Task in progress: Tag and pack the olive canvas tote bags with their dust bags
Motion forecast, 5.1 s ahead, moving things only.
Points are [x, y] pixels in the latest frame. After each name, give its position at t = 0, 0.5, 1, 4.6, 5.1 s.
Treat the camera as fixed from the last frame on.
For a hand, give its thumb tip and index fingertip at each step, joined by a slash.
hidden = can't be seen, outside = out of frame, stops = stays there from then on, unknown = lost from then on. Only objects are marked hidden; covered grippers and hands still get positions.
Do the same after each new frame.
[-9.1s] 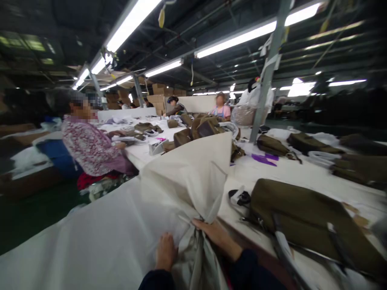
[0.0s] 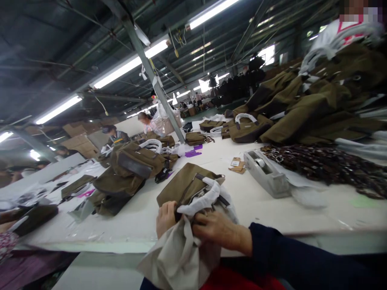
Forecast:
olive canvas tote bag: [187, 192] [179, 189] [177, 194] [194, 203] [197, 197]
large off-white stuffing paper sheet: [180, 254] [182, 232] [184, 211] [202, 201] hidden
left hand: [179, 213]/[178, 205] [184, 209]/[187, 207] [168, 186]/[168, 191] [195, 203]/[205, 185] unknown

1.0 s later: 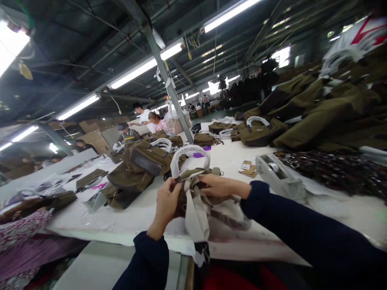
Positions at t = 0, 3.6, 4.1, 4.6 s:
olive canvas tote bag: [190, 192] [206, 202] [211, 196] [218, 189]
large off-white stuffing paper sheet: [197, 208] [215, 200] hidden hidden
left hand: [181, 182]/[181, 188] [207, 201]/[217, 185] unknown
right hand: [197, 193]/[190, 188] [246, 186]/[248, 185] [222, 193]/[228, 203] [246, 177]/[250, 191]

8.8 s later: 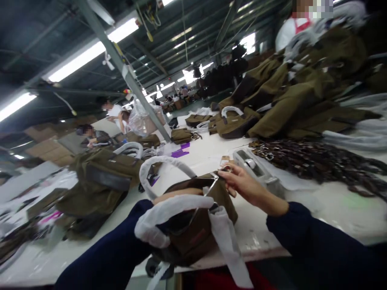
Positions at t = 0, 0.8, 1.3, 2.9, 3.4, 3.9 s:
olive canvas tote bag: [190, 222] [186, 232] [186, 235] [222, 179] [217, 192] [196, 204]
large off-white stuffing paper sheet: hidden [184, 226] [188, 239] hidden hidden hidden
coiled dark shoulder strap: [158, 267] [150, 278] [131, 213] hidden hidden hidden
left hand: [199, 205]/[205, 196] [142, 279]/[143, 276] [127, 229]/[142, 224] unknown
right hand: [218, 174]/[220, 175] [220, 179]/[222, 178] [222, 179]/[223, 179] [224, 200]/[214, 191] [214, 190]/[211, 192] [229, 186]/[216, 178]

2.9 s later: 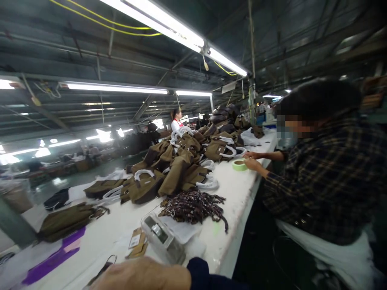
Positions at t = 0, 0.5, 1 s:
olive canvas tote bag: [103, 282] outside outside
right hand: outside outside [118, 284]/[100, 282]

